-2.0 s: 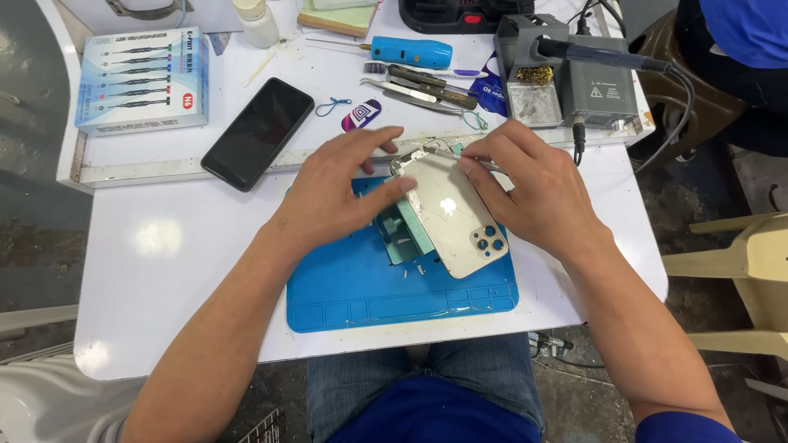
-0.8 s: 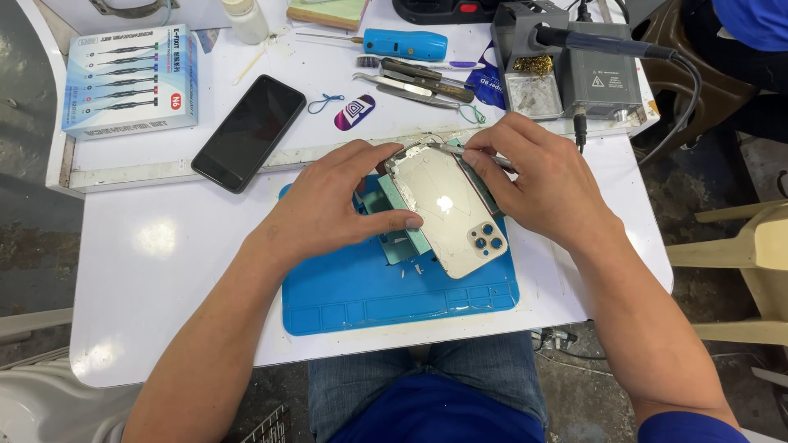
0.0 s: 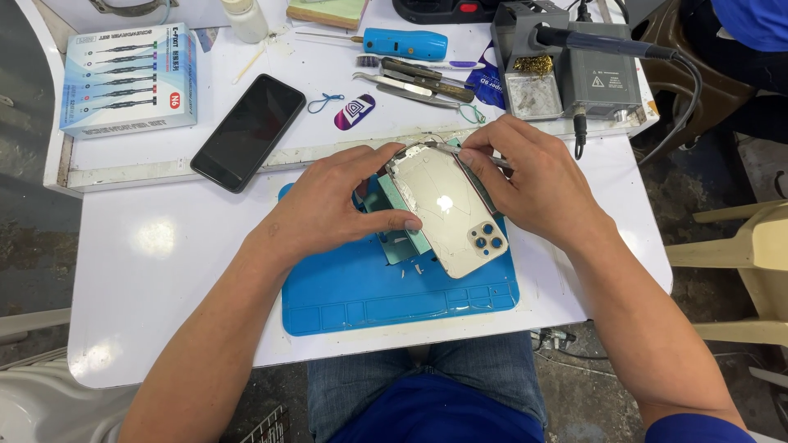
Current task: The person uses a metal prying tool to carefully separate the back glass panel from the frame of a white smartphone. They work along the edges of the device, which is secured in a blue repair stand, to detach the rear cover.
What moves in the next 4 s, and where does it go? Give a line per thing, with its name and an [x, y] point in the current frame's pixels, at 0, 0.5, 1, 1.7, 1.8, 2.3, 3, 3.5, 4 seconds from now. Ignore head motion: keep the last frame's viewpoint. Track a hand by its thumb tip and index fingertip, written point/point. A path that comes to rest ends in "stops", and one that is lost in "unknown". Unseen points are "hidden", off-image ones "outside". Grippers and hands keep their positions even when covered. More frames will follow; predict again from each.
thin metal prying tool: [478, 155] [470, 155] [464, 152] [467, 153] [468, 154] [462, 151] [464, 151] [464, 148] [492, 142]
left hand: [422, 226]/[402, 148] [420, 226]/[399, 146] [418, 226]/[399, 147] [419, 228]/[400, 148] [417, 227]/[398, 149] [419, 225]/[397, 148] [407, 174]/[406, 137] [424, 134]/[427, 134] [356, 179]/[348, 186]
right hand: [472, 154]/[465, 149] [471, 152]/[463, 149] [470, 152]/[462, 149] [472, 146]/[460, 150] [470, 145]/[457, 150] [470, 147]/[460, 145] [473, 147]/[469, 147] [481, 148]/[475, 150] [490, 147]/[489, 142]

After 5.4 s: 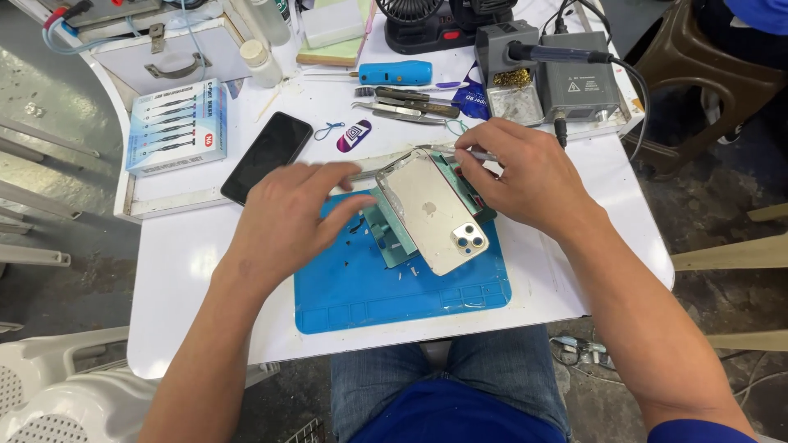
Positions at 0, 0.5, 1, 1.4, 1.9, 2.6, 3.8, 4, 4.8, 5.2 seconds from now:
thin metal prying tool: [468, 153] [458, 165] [452, 162] [447, 164] [455, 162] [447, 160] [441, 165] stops
left hand: [364, 194]/[356, 172] [413, 207]/[397, 156] stops
right hand: [462, 155]/[456, 149] [452, 168]/[445, 160] [455, 161]/[444, 158] [456, 165]/[448, 165] [457, 160]/[445, 156] [456, 158]/[444, 157] [449, 163]/[437, 162] [450, 162]/[438, 160] [453, 166]/[441, 164] [455, 161]/[443, 157]

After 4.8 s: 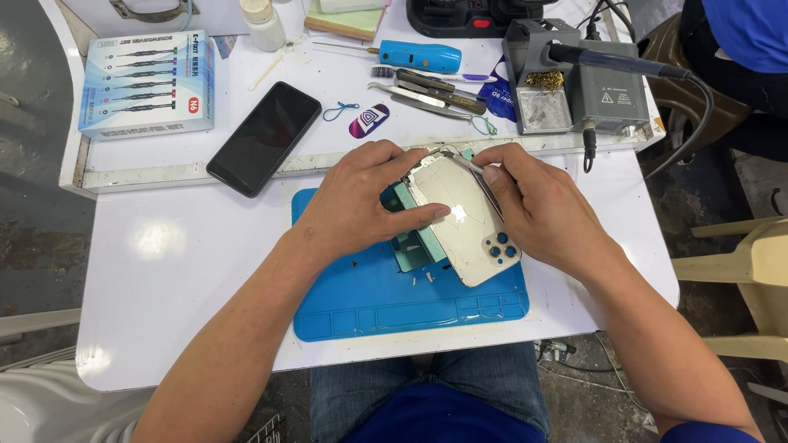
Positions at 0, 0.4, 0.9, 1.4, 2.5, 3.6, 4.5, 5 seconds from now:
thin metal prying tool: [480, 170] [479, 170] [476, 169] [477, 163] [484, 156] [513, 171] [493, 168] [489, 161]
left hand: [444, 210]/[424, 151] [445, 211]/[425, 151] [444, 210]/[426, 152] [443, 210]/[426, 153] [430, 165]/[437, 138] [365, 207]/[363, 209] [441, 191]/[436, 148] [438, 193]/[435, 150]
right hand: [495, 171]/[477, 167] [496, 166]/[479, 159] [490, 167]/[475, 160] [490, 163]/[472, 159] [498, 153]/[478, 148] [508, 174]/[498, 159] [500, 181]/[491, 167] [499, 165]/[499, 161]

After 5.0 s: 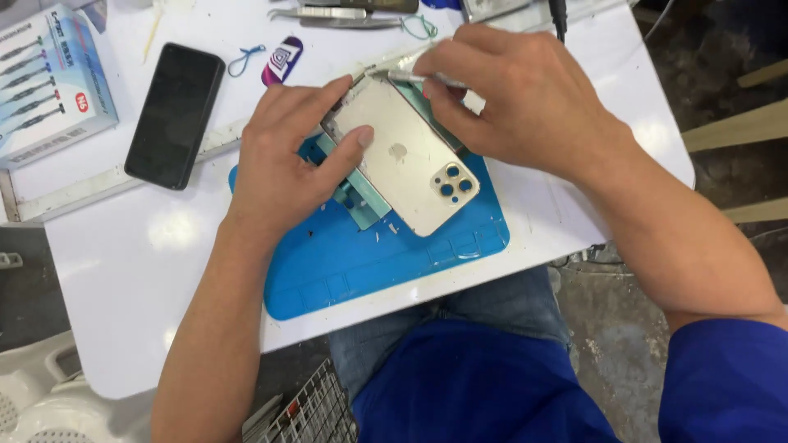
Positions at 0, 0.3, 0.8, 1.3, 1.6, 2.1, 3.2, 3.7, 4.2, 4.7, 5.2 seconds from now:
thin metal prying tool: [416, 78] [398, 82] [399, 78] [402, 80] [400, 81] [413, 86] [373, 94] [384, 95] [380, 92] [380, 90] [387, 91]
right hand: [430, 79]/[427, 74] [420, 89]/[411, 79] [420, 92]/[411, 81] [418, 90]/[414, 85] [418, 91]/[409, 83] [424, 91]/[408, 87] [402, 117]/[403, 117] [415, 111]/[409, 106] [414, 113]/[402, 103] [412, 113]/[401, 102] [421, 110]/[407, 102]

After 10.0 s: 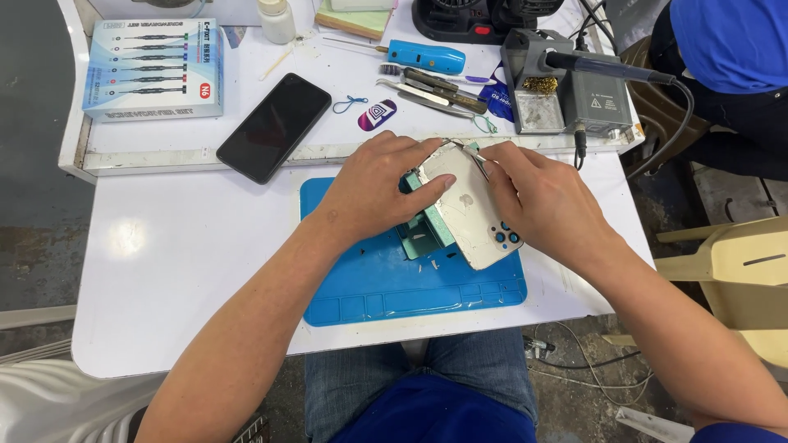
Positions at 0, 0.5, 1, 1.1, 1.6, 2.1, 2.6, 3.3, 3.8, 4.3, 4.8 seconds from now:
white smartphone with cracked back: [465, 204] [467, 203] [469, 203] [466, 201] [456, 204] [469, 202] [466, 206] [463, 206] [467, 215] [487, 204] [474, 205]
teal phone repair stand: [425, 233] [425, 230] [425, 230] [422, 228] [418, 223] [418, 223] [418, 223] [418, 223] [439, 246] [478, 249] [466, 250]
thin metal prying tool: [474, 155] [468, 141] [471, 140] [472, 138] [479, 140] [490, 138] [516, 142] [524, 147] [495, 147] [509, 111] [500, 188]
left hand: [450, 179]/[442, 143] [451, 179]/[443, 144] [451, 180]/[441, 143] [451, 176]/[440, 141] [455, 141]/[446, 146] [462, 137]/[449, 139] [452, 128]/[435, 134] [420, 182]/[418, 142] [429, 253]/[422, 137] [469, 259]/[441, 164] [437, 254]/[434, 157]
right hand: [492, 169]/[482, 162] [504, 147]/[498, 158] [508, 149]/[497, 155] [504, 145]/[495, 151] [498, 150]/[488, 145] [502, 157]/[490, 138] [519, 146]/[502, 136] [520, 146]/[510, 167] [510, 155]/[501, 175] [524, 122]/[512, 139] [495, 199]/[485, 183]

